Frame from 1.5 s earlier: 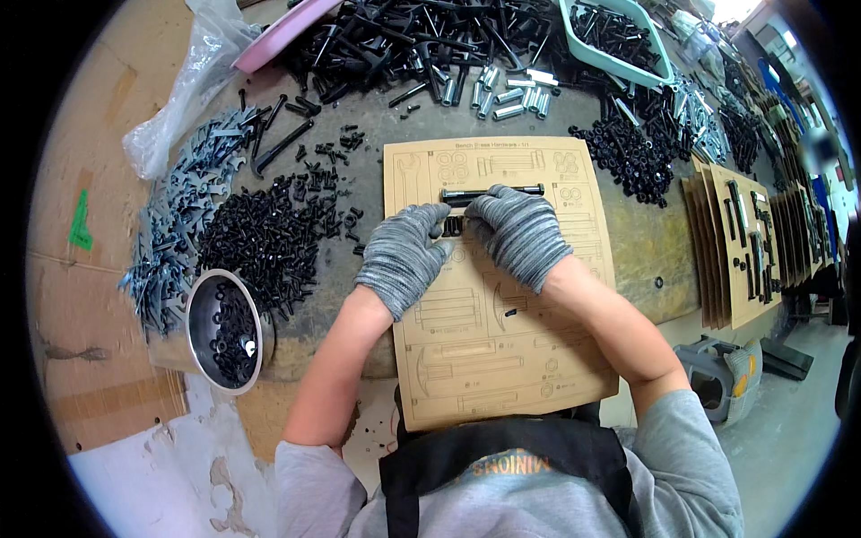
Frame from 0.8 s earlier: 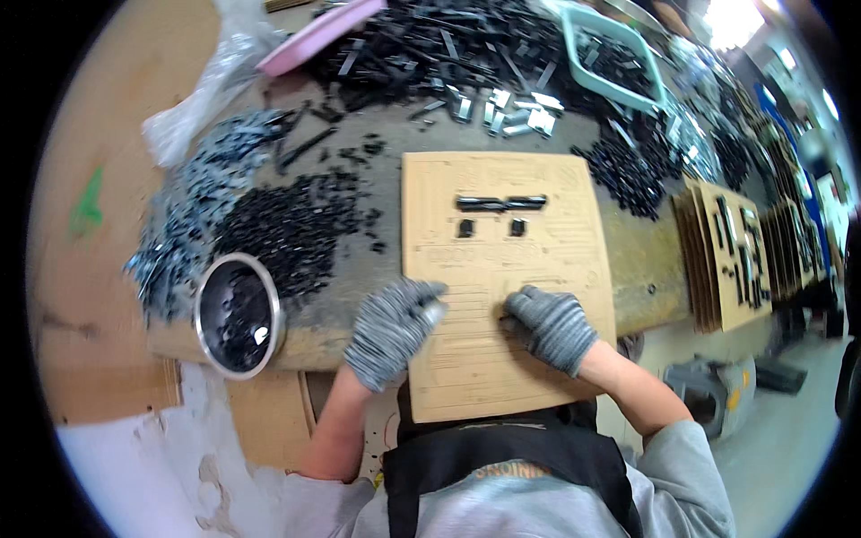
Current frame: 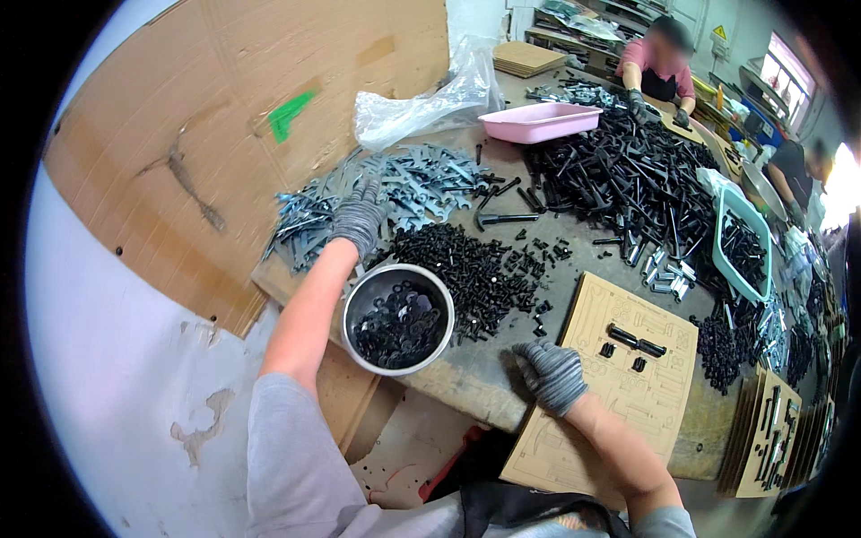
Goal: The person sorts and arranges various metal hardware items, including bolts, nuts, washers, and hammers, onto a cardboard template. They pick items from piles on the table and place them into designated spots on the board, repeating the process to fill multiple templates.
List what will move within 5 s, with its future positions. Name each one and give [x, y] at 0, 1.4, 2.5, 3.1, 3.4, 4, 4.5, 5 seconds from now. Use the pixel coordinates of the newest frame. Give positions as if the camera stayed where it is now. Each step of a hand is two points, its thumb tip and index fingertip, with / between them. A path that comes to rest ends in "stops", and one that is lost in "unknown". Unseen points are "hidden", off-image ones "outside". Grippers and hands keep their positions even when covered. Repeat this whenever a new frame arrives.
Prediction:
flat silver wrench: hidden [627, 392] [596, 319] stops
left hand: [383, 221]/[387, 202] [610, 360]/[600, 371] [571, 350]/[562, 327] [577, 345]/[562, 341] [566, 282]/[549, 270] [505, 207]/[505, 200] [639, 383]/[642, 370] [665, 358]/[665, 354]
right hand: [523, 363]/[521, 351] [629, 396]/[624, 373] [605, 294]/[599, 287] [589, 295]/[588, 284] [609, 297]/[610, 280] [693, 411]/[691, 405] [661, 394]/[665, 377] [673, 388]/[678, 378]

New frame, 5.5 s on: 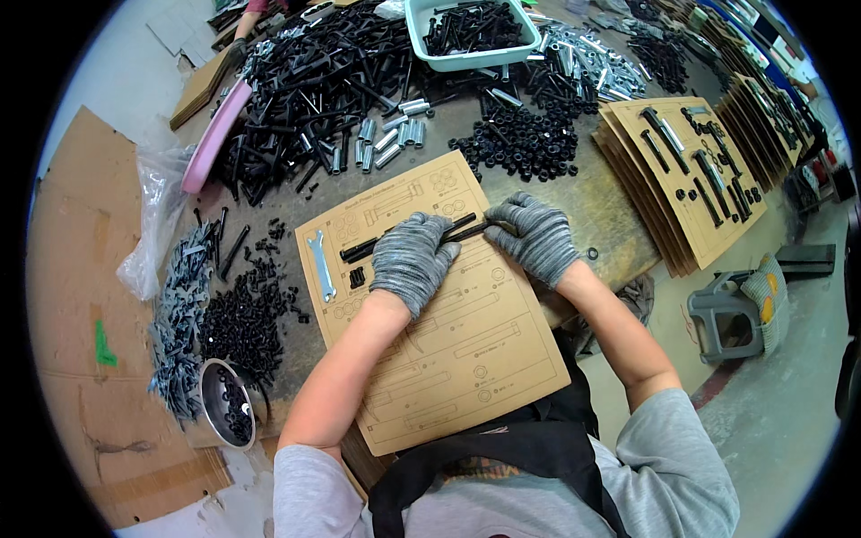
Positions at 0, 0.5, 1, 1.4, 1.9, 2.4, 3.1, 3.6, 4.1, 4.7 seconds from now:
black hex bolt: hidden hidden hidden hidden hidden hidden [241, 226] [409, 363] [421, 421] [428, 419]
left hand: [449, 242]/[446, 227] [435, 226]/[426, 208] [306, 185]/[297, 184] [435, 265]/[432, 255] [449, 283]/[439, 260] [340, 207]/[337, 202] [244, 236]/[245, 244] [407, 394]/[414, 382] [413, 431]/[403, 411] [336, 378]/[329, 363]
right hand: [490, 234]/[493, 215] [511, 216]/[512, 199] [514, 214]/[515, 210] [513, 212]/[512, 208] [499, 257]/[499, 233] [518, 238]/[518, 222] [522, 228]/[519, 226] [408, 378]/[393, 360] [440, 418]/[436, 403] [425, 216]/[423, 203]

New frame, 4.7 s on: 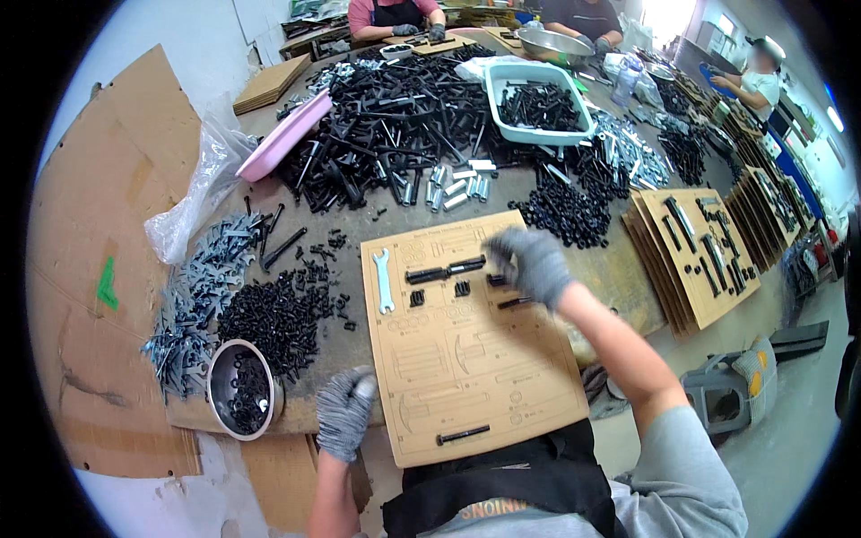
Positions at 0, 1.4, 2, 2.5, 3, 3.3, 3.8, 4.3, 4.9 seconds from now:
black hammer-shaped T-bolt: hidden hidden [362, 186] [358, 218] [431, 323] [487, 347] stops
black hammer-shaped T-bolt: [282, 247] [282, 247] [282, 247] [282, 247] [282, 247] [282, 247] [282, 247] [277, 240] [434, 412]
left hand: [374, 386]/[369, 372] [355, 361]/[350, 355] [373, 320]/[371, 321] [358, 316]/[360, 311] [422, 344]/[415, 323] [473, 367]/[471, 347] [312, 255]/[308, 249] [268, 253]/[263, 249] [412, 402]/[415, 392]
right hand: [492, 258]/[490, 248] [497, 339]/[492, 333] [371, 194]/[382, 184] [367, 251]/[376, 248] [492, 310]/[484, 292] [527, 342]/[523, 329] [544, 341]/[543, 325] [564, 335]/[563, 325] [478, 409]/[470, 396]

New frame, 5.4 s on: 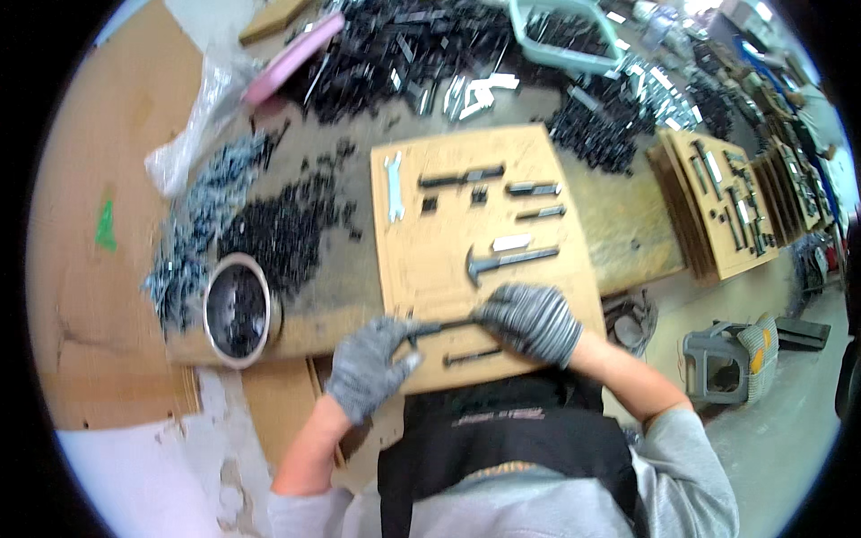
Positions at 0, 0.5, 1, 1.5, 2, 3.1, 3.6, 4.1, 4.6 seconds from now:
long silver sleeve: hidden hidden [579, 94] [550, 105] [440, 310] [446, 307] stops
long black bolt: hidden hidden hidden hidden hidden [581, 68] [590, 156] [559, 293] [540, 291]
left hand: [417, 358]/[415, 328] [385, 293]/[382, 256] [344, 271]/[346, 261] [349, 265]/[352, 259] [353, 275]/[352, 262] [359, 308]/[356, 308] [352, 279]/[355, 270] [536, 304]/[526, 288] [516, 304]/[504, 294]
right hand: [489, 327]/[483, 314] [564, 240]/[577, 211] [576, 93]/[588, 102] [560, 122]/[562, 109] [466, 312]/[467, 310] [580, 48]/[584, 49] [616, 138]/[610, 138] [584, 285]/[578, 280] [566, 295]/[565, 280]

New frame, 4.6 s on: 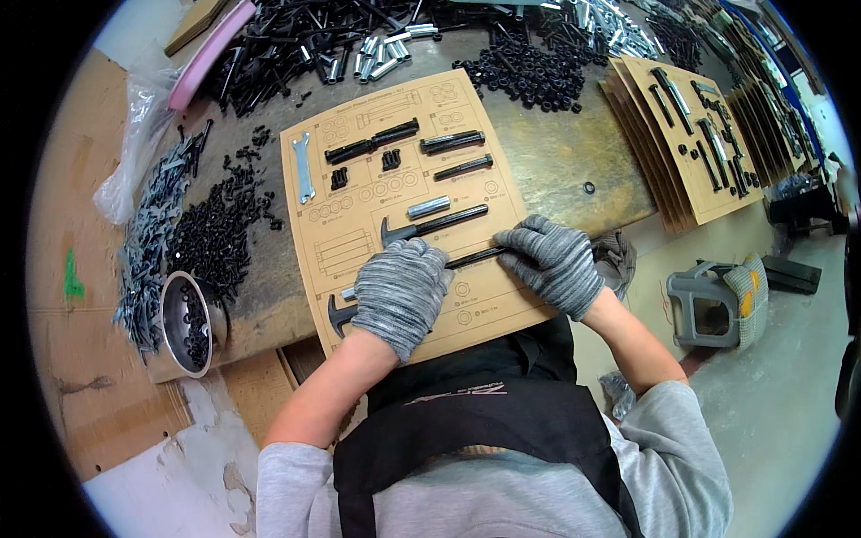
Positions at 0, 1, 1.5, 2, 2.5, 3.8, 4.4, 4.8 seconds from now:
four small black washers: hidden hidden hidden [188, 306] [346, 124] stops
left hand: [450, 273]/[437, 262] [359, 257]/[368, 240] [210, 321]/[195, 303] [193, 307]/[194, 306] [340, 130]/[333, 129] [347, 146]/[333, 137] [336, 139]/[333, 132] [335, 136]/[333, 129]
right hand: [508, 258]/[506, 241] [508, 254]/[507, 234] [565, 173]/[561, 163] [567, 173]/[564, 165] [552, 172]/[548, 165] [374, 126]/[362, 121] [349, 132]/[354, 127] [349, 127]/[356, 123]

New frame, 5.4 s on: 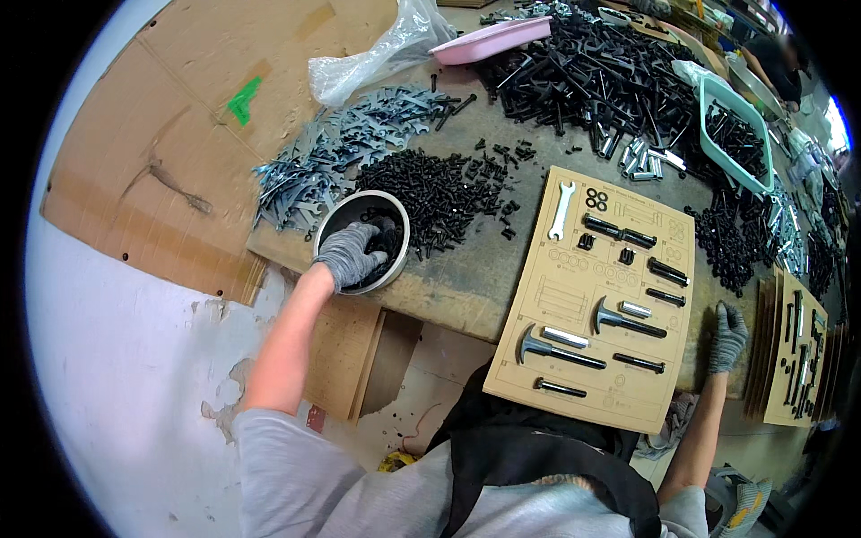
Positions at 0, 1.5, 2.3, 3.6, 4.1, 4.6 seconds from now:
four shiny flat washers: hidden [599, 278] [582, 279] [614, 279] [619, 280] [602, 274]
left hand: [375, 250]/[372, 230] [592, 277]/[593, 264] [585, 292]/[582, 277] [611, 290]/[610, 278] [610, 286]/[610, 275] [505, 283]/[502, 263]
right hand: [721, 306]/[721, 302] [621, 296]/[625, 281] [603, 298]/[608, 275] [633, 304]/[638, 284] [646, 295]/[650, 271] [675, 361]/[689, 333]

